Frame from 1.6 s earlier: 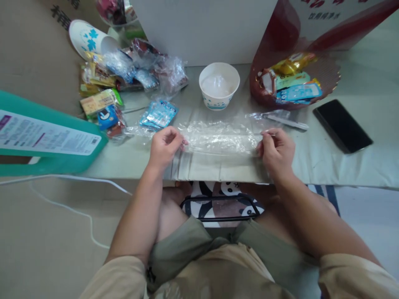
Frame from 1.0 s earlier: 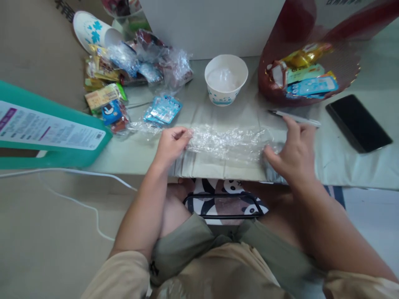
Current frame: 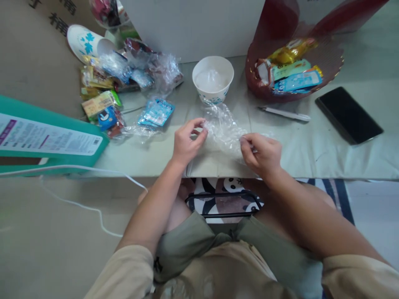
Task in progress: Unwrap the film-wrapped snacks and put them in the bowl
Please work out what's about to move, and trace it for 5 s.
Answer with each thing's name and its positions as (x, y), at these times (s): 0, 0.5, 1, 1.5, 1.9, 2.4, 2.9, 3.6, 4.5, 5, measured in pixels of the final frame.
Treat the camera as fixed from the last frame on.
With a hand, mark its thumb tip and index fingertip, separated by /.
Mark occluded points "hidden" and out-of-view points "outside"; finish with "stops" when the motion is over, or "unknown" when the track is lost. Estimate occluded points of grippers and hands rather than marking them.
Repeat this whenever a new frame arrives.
clear plastic film: (223, 133) (216, 143) (214, 146) (212, 143) (207, 155) (219, 163) (221, 134) (225, 137) (223, 128) (226, 141)
left hand: (208, 132)/(207, 123) (190, 141)/(191, 124) (168, 124)/(179, 130) (172, 135)/(168, 131) (167, 143)/(171, 146) (194, 146)/(193, 134) (195, 124)/(200, 119) (203, 129)/(206, 133) (208, 125)/(211, 123) (204, 127)/(208, 133)
right hand: (242, 140)/(239, 144) (237, 145)/(233, 149) (237, 152)/(258, 120) (248, 145)/(264, 116) (244, 157)/(242, 147) (240, 162)/(243, 138) (228, 132)/(233, 133) (243, 134)/(239, 136) (230, 130)/(237, 125) (240, 131)/(235, 132)

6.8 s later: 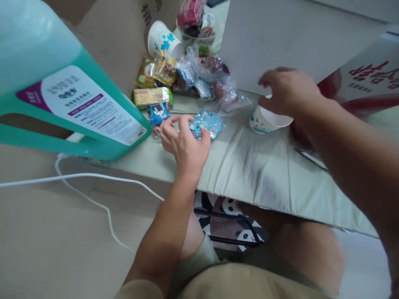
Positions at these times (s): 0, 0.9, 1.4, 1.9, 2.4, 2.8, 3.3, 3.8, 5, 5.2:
blue snack packets: (206, 125) (209, 131) (236, 151) (269, 159) (271, 150) (265, 146) (253, 133) (271, 167) (261, 161) (258, 160)
clear plastic film: (204, 129) (208, 135) (236, 157) (272, 164) (278, 156) (268, 150) (257, 134) (273, 171) (266, 171) (255, 173)
white utility knife: (312, 159) (312, 159) (312, 159) (312, 159) (303, 162) (287, 154) (298, 162) (319, 163) stops
left hand: (199, 133)/(194, 121) (208, 145)/(208, 134) (236, 167)/(235, 162) (288, 170)/(269, 147) (292, 152)/(267, 138) (280, 148)/(257, 141) (266, 136)/(244, 130) (266, 164)/(270, 158) (259, 161)/(251, 160) (251, 167)/(248, 166)

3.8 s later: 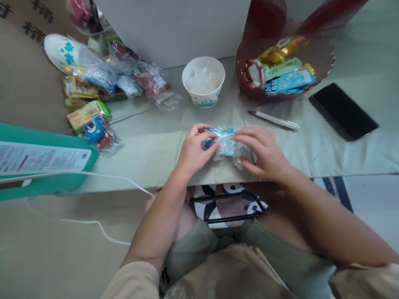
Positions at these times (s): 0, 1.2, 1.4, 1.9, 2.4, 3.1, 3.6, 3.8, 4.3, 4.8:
blue snack packets: (223, 144) (210, 140) (210, 140) (211, 138) (218, 129) (324, 41) (287, 60) stops
clear plastic film: (226, 148) (218, 151) (209, 156) (206, 156) (220, 156) (225, 147) (216, 135) (205, 144) (209, 149) (212, 149)
left hand: (214, 143)/(215, 136) (196, 145)/(193, 146) (196, 153)/(193, 153) (194, 147)/(184, 145) (198, 150)/(186, 141) (199, 140)/(189, 134) (193, 125)/(184, 123) (166, 129)/(157, 119) (188, 173)/(191, 169) (191, 162)/(194, 157)
right hand: (247, 150)/(236, 138) (223, 158)/(208, 150) (219, 157)/(207, 139) (216, 154)/(209, 137) (228, 137)/(218, 129) (341, 34)/(316, 39) (221, 164)/(215, 145) (211, 183)/(206, 156) (240, 152)/(235, 154) (241, 139)/(237, 142)

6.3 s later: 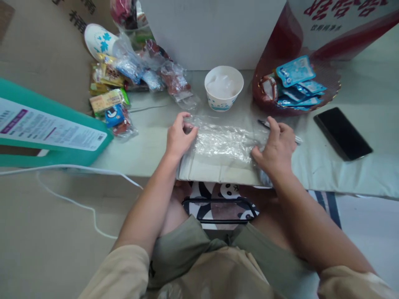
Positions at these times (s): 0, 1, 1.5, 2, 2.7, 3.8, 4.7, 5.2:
clear plastic film: (224, 143) (226, 142) (230, 145) (220, 140) (230, 130) hidden hidden hidden
red-brown and white snack packets: (176, 81) (176, 81) (176, 81) (176, 81) (176, 81) (176, 81) (207, 119) (220, 135)
clear plastic film: (183, 93) (183, 93) (183, 93) (183, 93) (183, 93) (183, 93) (208, 135) (222, 140)
left hand: (197, 129)/(191, 116) (219, 141)/(219, 139) (214, 126)/(212, 135) (216, 134)/(216, 134) (200, 125)/(198, 122) (188, 116)/(187, 125) (199, 117)/(200, 113) (230, 131)/(217, 116)
right hand: (255, 147)/(267, 120) (232, 143)/(233, 141) (246, 131)/(245, 125) (230, 138)/(232, 129) (236, 140)/(241, 132) unknown

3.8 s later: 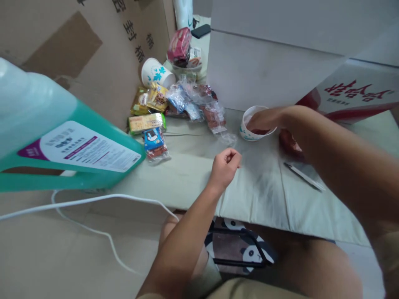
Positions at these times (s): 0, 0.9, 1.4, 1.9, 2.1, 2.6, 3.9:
white utility knife: (304, 176) (304, 176) (304, 176) (304, 176) (296, 168) (264, 171) (304, 176)
red-brown and white snack packets: (214, 115) (244, 154) (253, 170) (244, 160) (232, 155) (246, 165) (244, 169)
clear plastic film: (220, 127) (244, 170) (255, 176) (247, 164) (235, 158) (247, 167) (250, 173)
left hand: (241, 155)/(238, 163) (256, 160)/(248, 152) (276, 174)/(258, 155) (266, 164)/(246, 160) (252, 155)/(230, 146) (268, 169)/(245, 163) (228, 150)/(219, 150)

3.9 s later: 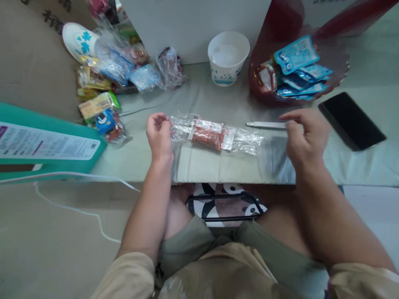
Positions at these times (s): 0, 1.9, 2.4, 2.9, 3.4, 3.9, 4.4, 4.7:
red-brown and white snack packets: (210, 135) hidden (327, 46) stops
clear plastic film: (218, 137) (220, 139) (220, 140) (221, 151) (234, 149) (210, 118) (216, 134) (218, 138)
left hand: (174, 116)/(167, 118) (174, 112)/(171, 122) (180, 111)/(178, 116) (206, 145)/(208, 124) (207, 139)/(208, 143) (178, 117)/(181, 125) (175, 126)/(176, 135) (185, 137)/(175, 141)

